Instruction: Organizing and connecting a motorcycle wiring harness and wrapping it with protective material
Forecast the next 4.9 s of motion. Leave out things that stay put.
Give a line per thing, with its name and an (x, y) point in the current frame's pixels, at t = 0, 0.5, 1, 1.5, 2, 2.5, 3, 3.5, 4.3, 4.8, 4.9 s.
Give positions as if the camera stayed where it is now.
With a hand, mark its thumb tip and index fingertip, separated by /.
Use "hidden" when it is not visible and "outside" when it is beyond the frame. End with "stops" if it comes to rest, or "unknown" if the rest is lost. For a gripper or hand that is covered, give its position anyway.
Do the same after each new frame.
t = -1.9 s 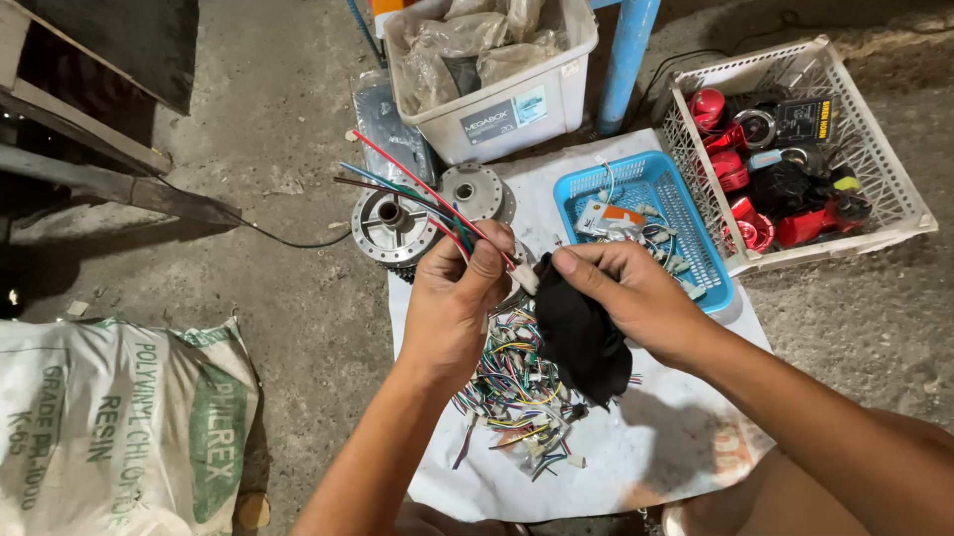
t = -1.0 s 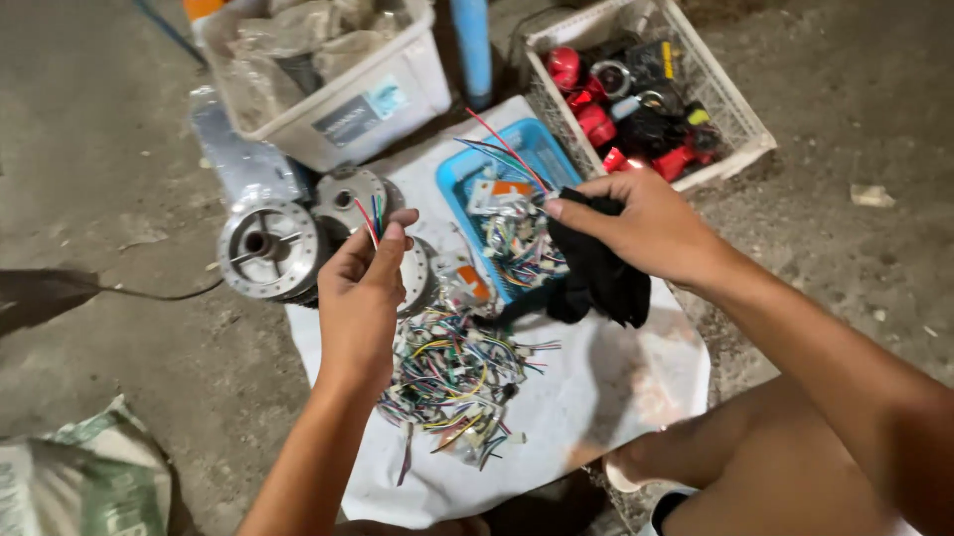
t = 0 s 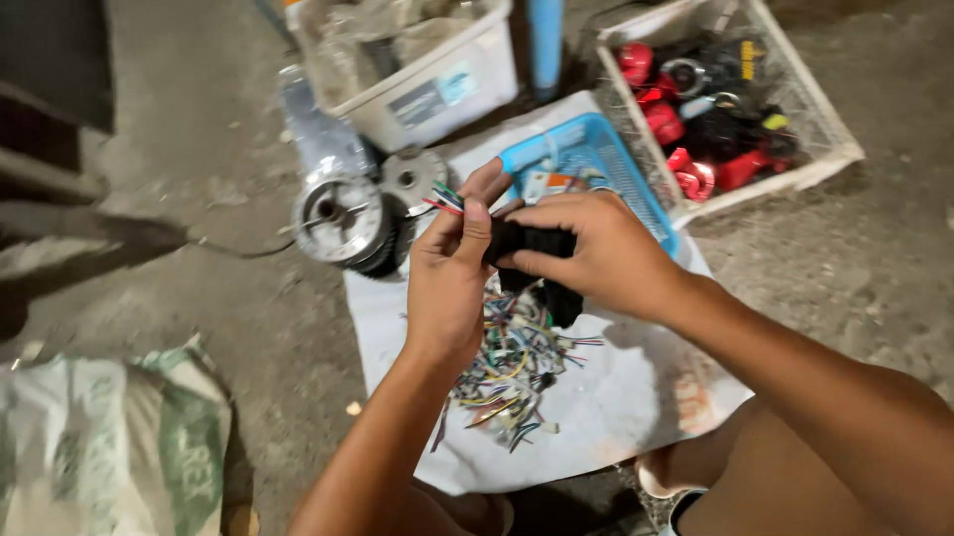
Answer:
black cloth: (537, 256) (430, 324) (466, 290) (573, 168) (496, 249) (506, 274) (500, 279) (546, 191) (485, 292) (491, 309) (487, 298)
white connector with red, green, blue and white wires: (453, 205) (362, 207) (434, 179) (474, 205) (411, 157) (472, 164) (484, 164) (494, 168) (426, 194) (354, 193) (356, 193)
left hand: (474, 198)/(487, 165) (366, 273)/(375, 225) (441, 271)/(436, 255) (450, 278)/(448, 257) (414, 250)/(425, 212) (447, 265)/(445, 242) (456, 255)/(447, 228) (460, 256)/(457, 228) (426, 231)/(415, 194) (400, 226)/(403, 208) (410, 222)/(406, 200)
right hand: (511, 267)/(502, 229) (404, 265)/(395, 258) (447, 241)/(442, 232) (615, 53)/(606, 53) (506, 195)/(489, 188) (485, 241)/(477, 232) (494, 235)/(484, 222) (576, 99)/(583, 119) (458, 269)/(451, 248) (450, 249)/(437, 237) (449, 264)/(439, 237)

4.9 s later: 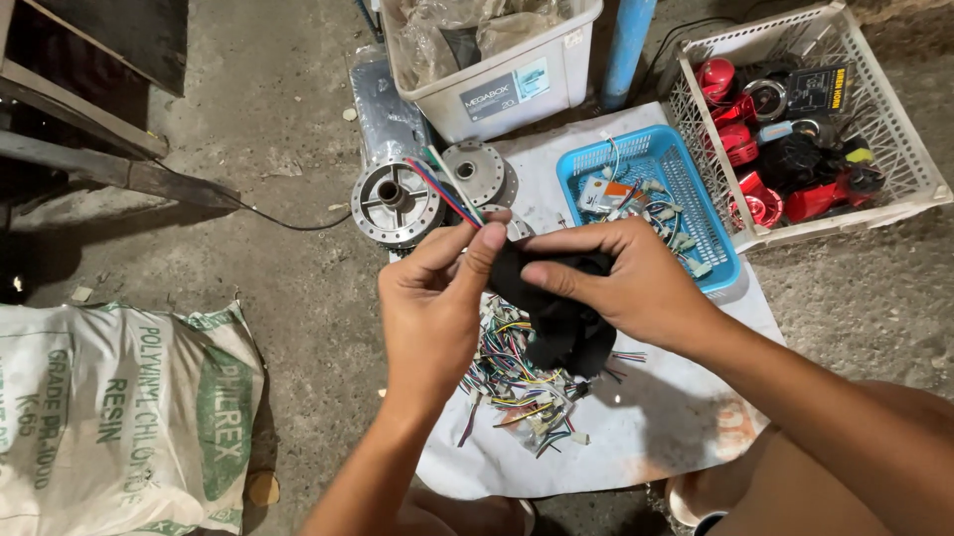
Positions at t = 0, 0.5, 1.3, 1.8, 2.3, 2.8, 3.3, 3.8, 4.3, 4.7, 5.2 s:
black cloth: (563, 313) (567, 320) (559, 312) (561, 315) (566, 314) (553, 329) (538, 347) (541, 316) (553, 310) (541, 322) (539, 325)
white connector with red, green, blue and white wires: (452, 194) (466, 211) (478, 205) (475, 200) (441, 209) (479, 210) (434, 218) (441, 211) (477, 210) (440, 214) (439, 210)
left hand: (502, 229)/(498, 206) (522, 241)/(521, 221) (521, 243)/(523, 227) (516, 240)/(521, 224) (465, 225)/(477, 208) (517, 253)/(532, 247) (448, 226)/(474, 226) (472, 233)/(494, 233) (504, 237)/(520, 219) (467, 228)/(474, 238) (472, 234)/(484, 248)
right hand: (530, 274)/(519, 246) (540, 279)/(529, 251) (536, 279)/(533, 270) (539, 275)/(536, 267) (539, 263)/(536, 248) (523, 294)/(513, 276) (518, 312)/(490, 321) (520, 282)/(514, 273) (531, 275)/(515, 262) (519, 299)/(514, 295) (525, 291)/(504, 283)

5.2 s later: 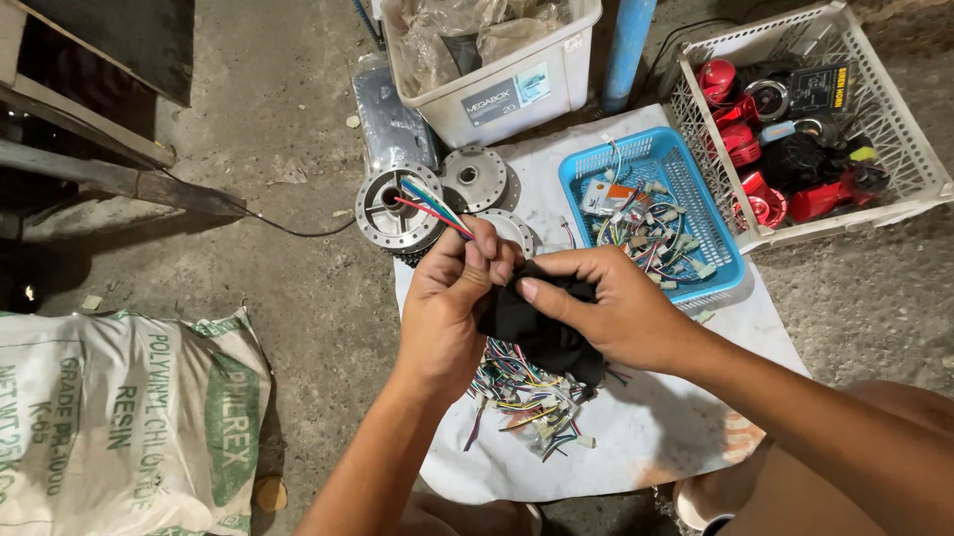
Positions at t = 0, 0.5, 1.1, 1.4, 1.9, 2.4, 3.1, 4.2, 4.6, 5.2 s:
black cloth: (543, 328) (552, 360) (546, 327) (547, 335) (559, 291) (557, 291) (619, 220) (571, 306) (577, 296) (686, 329)
white connector with red, green, blue and white wires: (441, 213) (444, 218) (469, 200) (461, 197) (556, 212) (578, 182) (580, 226) (539, 176) (555, 170) (688, 203)
left hand: (474, 237)/(487, 250) (486, 248)/(495, 272) (511, 238)/(521, 227) (500, 227)/(511, 217) (521, 254)/(531, 232) (526, 267)/(530, 238) (561, 266)/(553, 245) (509, 260)/(527, 222) (538, 257)/(540, 211) (650, 265)/(661, 236)
right hand: (528, 294)/(507, 285) (542, 294)/(526, 316) (532, 284)/(514, 284) (523, 296)/(509, 287) (538, 250)/(536, 202) (546, 239)/(541, 250) (646, 143)/(643, 161) (553, 255)/(543, 249) (559, 244)/(556, 236) (689, 278)/(685, 298)

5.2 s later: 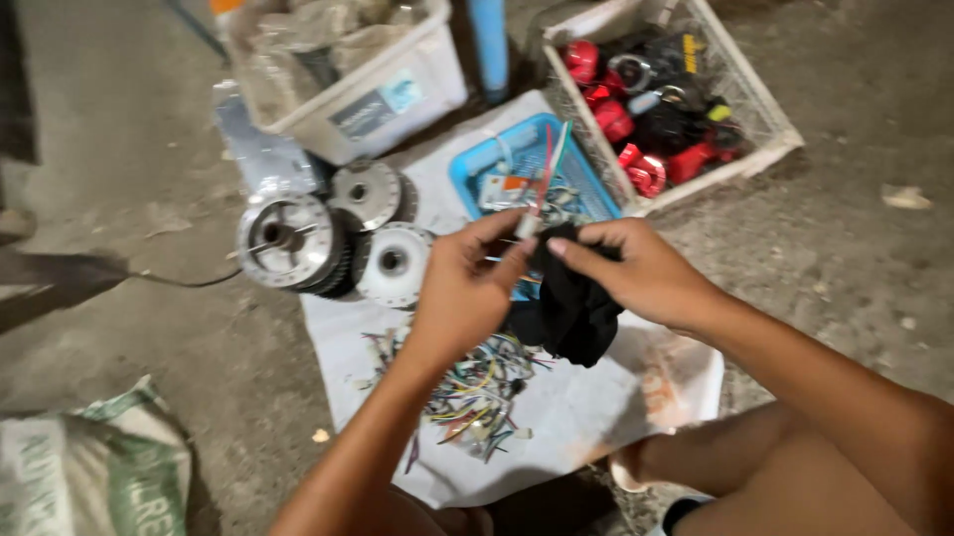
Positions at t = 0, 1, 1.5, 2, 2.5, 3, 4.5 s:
black cloth: (569, 302) (548, 310) (409, 312) (431, 297) (451, 283) (457, 254) (469, 304)
left hand: (522, 247)/(528, 217) (481, 234)/(483, 242) (410, 308)/(399, 293) (417, 322)/(418, 317) (431, 322)/(431, 327) (366, 276)/(376, 269) (363, 272)/(401, 285)
right hand: (562, 253)/(564, 273) (532, 292)/(531, 307) (396, 311)/(394, 296) (414, 288)/(417, 282) (439, 274)/(440, 268) (440, 214)/(436, 215) (438, 266)/(450, 256)

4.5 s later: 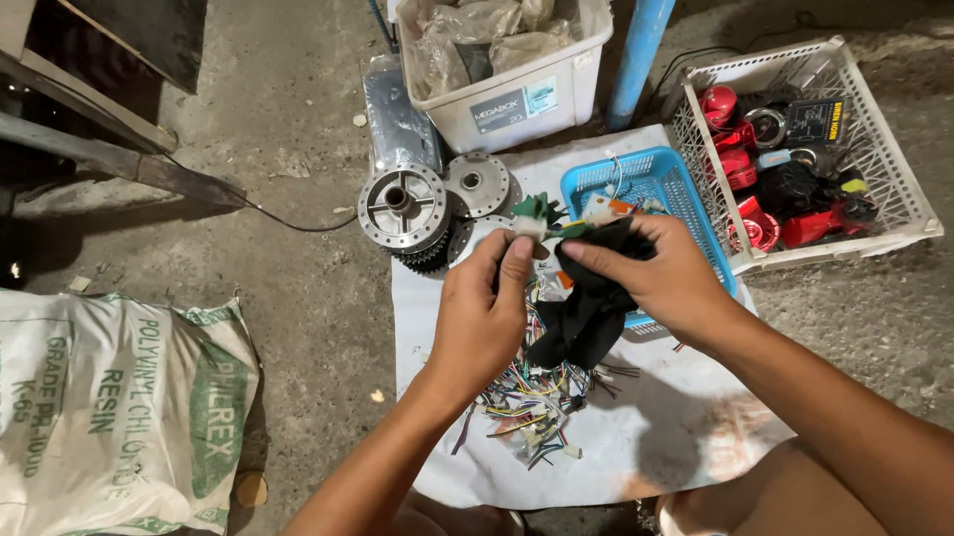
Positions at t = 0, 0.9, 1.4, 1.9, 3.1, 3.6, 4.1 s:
black cloth: (592, 295) (568, 337) (574, 320) (576, 296) (586, 293) (583, 295) (588, 306)
wire harness with green piece and white plugs: (537, 231) (515, 249) (512, 249) (524, 253) (539, 253) (534, 255) (528, 261)
left hand: (523, 239)/(545, 260) (552, 253)/(539, 276) (551, 258)/(543, 269) (550, 288)/(552, 275) (559, 272)/(551, 295) (552, 272)/(539, 302) (543, 282)/(538, 308)
right hand: (573, 254)/(583, 248) (543, 300)/(550, 304) (546, 306)/(546, 285) (571, 278)/(570, 257) (594, 237)/(591, 243) (579, 248)/(579, 240) (581, 273)/(568, 269)

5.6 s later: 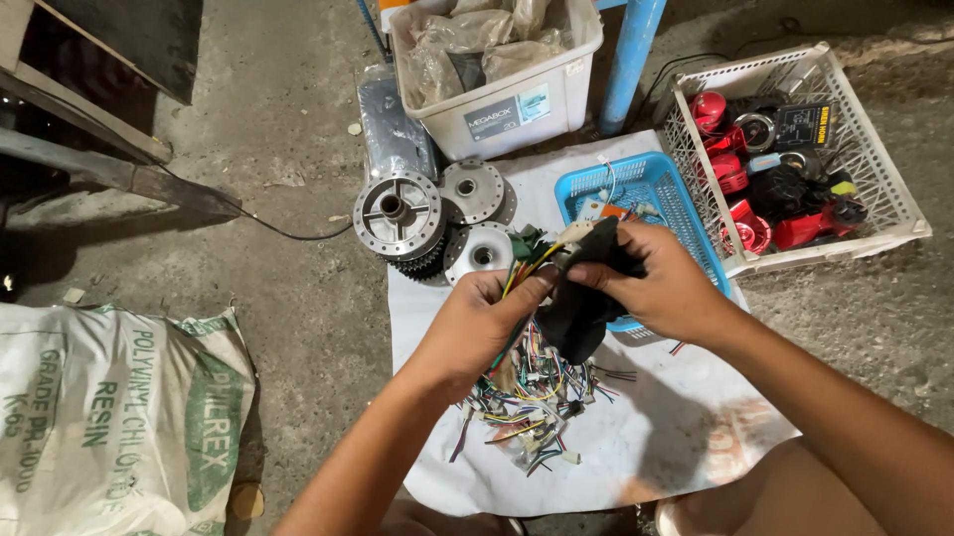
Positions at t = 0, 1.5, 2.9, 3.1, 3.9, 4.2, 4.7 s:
black cloth: (584, 298) (586, 300) (594, 290) (588, 297) (593, 293) (597, 281) (577, 324)
wire harness with green piece and white plugs: (531, 259) (547, 277) (548, 267) (546, 271) (556, 280) (506, 246) (497, 247)
left hand: (550, 278)/(538, 309) (544, 300)/(558, 313) (552, 292)/(561, 308) (548, 294)/(557, 312) (556, 302)/(552, 330) (527, 253)/(548, 260) (522, 246)/(511, 296)
right hand: (577, 277)/(580, 270) (563, 248)/(571, 262) (583, 231)/(586, 243) (566, 247)/(571, 254) (586, 223)/(573, 244) (599, 215)/(591, 237) (550, 292)/(552, 299)

